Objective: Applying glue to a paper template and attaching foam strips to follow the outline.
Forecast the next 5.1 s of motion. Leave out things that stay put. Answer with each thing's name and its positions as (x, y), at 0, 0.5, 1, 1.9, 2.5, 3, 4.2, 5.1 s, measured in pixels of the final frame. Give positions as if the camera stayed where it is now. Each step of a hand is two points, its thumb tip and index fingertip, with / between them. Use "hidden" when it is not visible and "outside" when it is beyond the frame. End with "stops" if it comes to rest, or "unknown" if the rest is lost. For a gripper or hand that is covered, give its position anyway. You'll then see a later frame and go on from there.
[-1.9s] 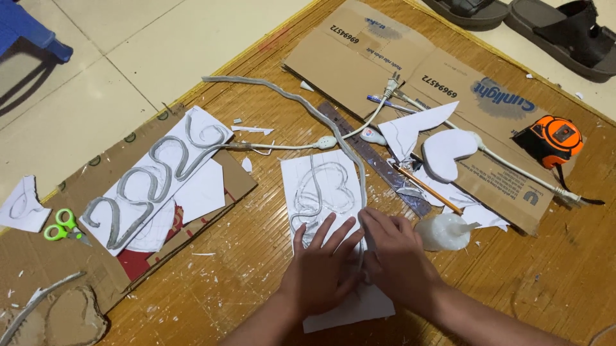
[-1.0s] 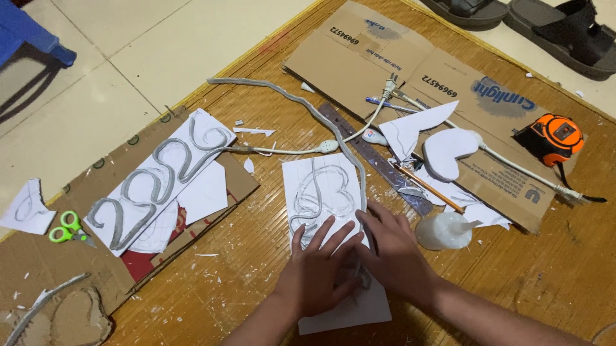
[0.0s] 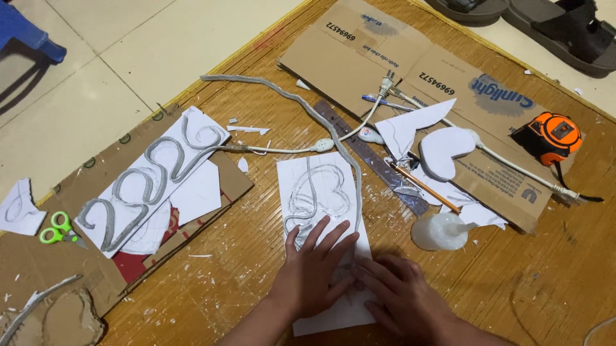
right hand: (370, 305)/(357, 269) (375, 293)/(359, 270) (376, 285)/(359, 261) (370, 282)/(358, 262) (369, 282)/(356, 260) (370, 282)/(358, 260) (354, 208)/(353, 199) (349, 199)/(353, 204)

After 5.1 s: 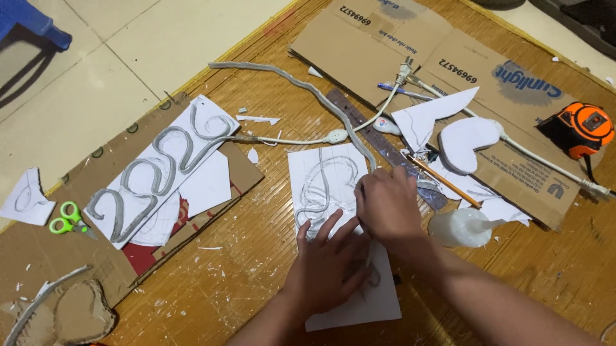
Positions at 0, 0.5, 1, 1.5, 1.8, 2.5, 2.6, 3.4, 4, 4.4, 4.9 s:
left hand: (364, 274)/(364, 242) (366, 272)/(365, 242) (366, 274)/(364, 241) (366, 273)/(369, 236) (367, 273)/(368, 233) (367, 273)/(364, 245) (367, 272)/(365, 240) (366, 272)/(367, 241) (367, 270)/(366, 227) stops
right hand: (360, 193)/(364, 198) (366, 205)/(368, 188) (354, 191)/(359, 193) (370, 183)/(373, 188) (383, 203)/(379, 200) (366, 204)/(366, 192) (364, 200)/(365, 191) (361, 196)/(364, 189) (377, 268)/(370, 237) (375, 269)/(367, 244) (379, 273)/(367, 244)

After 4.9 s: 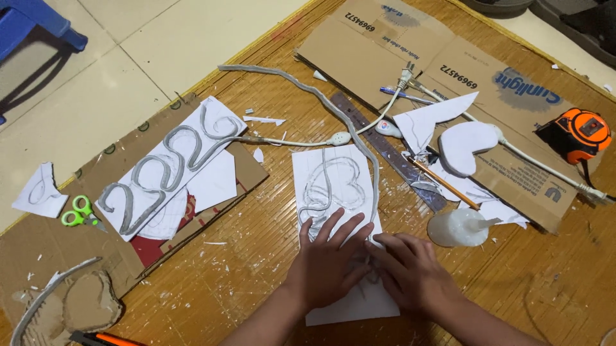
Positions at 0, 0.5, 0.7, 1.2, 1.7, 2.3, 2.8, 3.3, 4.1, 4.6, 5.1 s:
white template board with heart sketch: (345, 231) (345, 231) (345, 231) (345, 231) (346, 233) (344, 233) (345, 233) (358, 233) (328, 237) (325, 237) (326, 261)
long gray foam strip: (340, 113) (340, 114) (341, 114) (340, 116) (342, 115) (342, 116) (344, 115) (344, 115) (344, 115) (340, 113) (322, 132)
translucent glue bottle: (458, 228) (458, 228) (458, 228) (458, 228) (458, 228) (457, 217) (437, 235) (449, 217) (453, 218) stops
left hand: (369, 269)/(367, 227) (369, 270)/(368, 227) (369, 270)/(368, 228) (368, 268)/(367, 226) (373, 275)/(366, 222) (371, 291)/(340, 218) (321, 229)/(295, 185) (309, 223)/(296, 180) (346, 172)/(334, 174) (375, 181)/(364, 183) (358, 201)/(352, 210)
right hand: (380, 272)/(369, 243) (382, 273)/(369, 243) (383, 272)/(370, 244) (385, 271)/(366, 247) (441, 261)/(485, 236) (431, 233)/(461, 205) (418, 259)/(422, 217) (430, 242)/(444, 207) (429, 238)/(447, 209) stops

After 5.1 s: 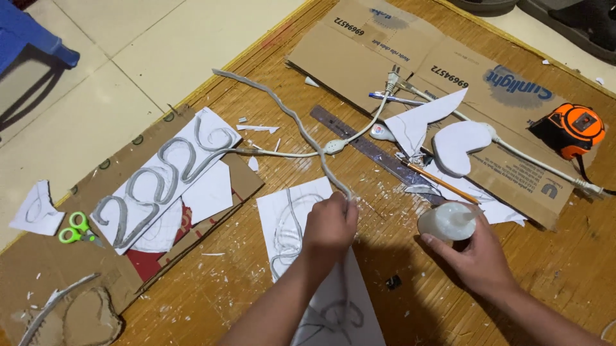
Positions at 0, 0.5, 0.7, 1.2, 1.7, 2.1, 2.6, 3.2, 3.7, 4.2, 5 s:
white template board with heart sketch: (321, 266) (322, 267) (333, 271) (333, 273) (330, 274) (330, 271) (331, 274) (330, 275) (331, 276) (336, 279) (340, 281)
long gray foam strip: (310, 140) (324, 149) (324, 149) (324, 149) (325, 152) (303, 167) (268, 206) (285, 184) (284, 183) (258, 234) (254, 273)
translucent glue bottle: (447, 222) (435, 234) (434, 237) (434, 220) stops
left hand: (351, 205)/(345, 214) (303, 232)/(285, 202) (332, 234)/(323, 198) (350, 282)/(325, 233) (354, 298)/(321, 238) (359, 297)/(342, 243) (363, 299)/(331, 239) (361, 302)/(360, 270) (328, 225)/(331, 193) (314, 240)/(331, 225) (374, 291)/(348, 235)
right hand: (426, 242)/(442, 211) (422, 262)/(428, 215) (416, 261)/(423, 221) (437, 284)/(464, 277) (365, 236)/(374, 219) (361, 240)/(360, 217) (359, 239)/(350, 224) (368, 243)/(364, 227) (367, 245)/(362, 229) (365, 243)/(365, 238) (366, 244)/(368, 249)

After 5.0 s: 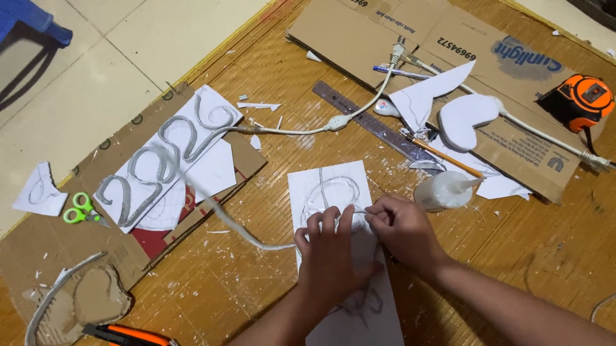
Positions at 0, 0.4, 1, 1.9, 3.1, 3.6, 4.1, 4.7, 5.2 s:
white template board with heart sketch: (343, 255) (340, 253) (340, 252) (338, 249) (337, 254) (328, 239) (325, 239) (329, 239) (330, 240)
long gray foam strip: (256, 243) (255, 239) (255, 244) (253, 246) (245, 260) (240, 217) (235, 203) (241, 229) (240, 231)
left hand: (377, 264)/(351, 209) (371, 260)/(350, 217) (372, 258)/(358, 213) (368, 247)/(356, 216) (368, 238)/(358, 220) (337, 210)/(352, 209) (327, 206)/(345, 207) (358, 252)/(358, 210) (354, 255)/(351, 210)
right hand: (369, 218)/(371, 223) (369, 220)/(367, 214) (376, 239)/(366, 214) (372, 235)/(369, 223) (373, 240)/(371, 233) (370, 242)/(371, 224) (366, 235)/(363, 212) (371, 234)/(362, 215) (366, 246)/(362, 220)

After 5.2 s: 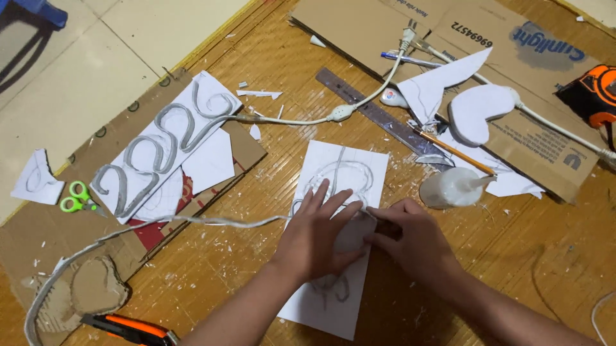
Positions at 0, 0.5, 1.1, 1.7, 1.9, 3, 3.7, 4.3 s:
long gray foam strip: (242, 225) (241, 245) stops
translucent glue bottle: (451, 188) (447, 183) (437, 242) (425, 248) (419, 245) (461, 228) (426, 172) (430, 172)
left hand: (359, 252)/(358, 205) (364, 243)/(377, 214) (368, 257)/(375, 216) (361, 258)/(370, 214) (363, 258)/(371, 215) (366, 261)/(370, 216) stops
right hand: (372, 242)/(369, 215) (412, 216)/(468, 167) (434, 272)/(438, 234) (424, 267)/(421, 252) (413, 256)/(424, 254) (469, 252)/(461, 204) (419, 203)/(426, 151) (405, 261)/(373, 227)

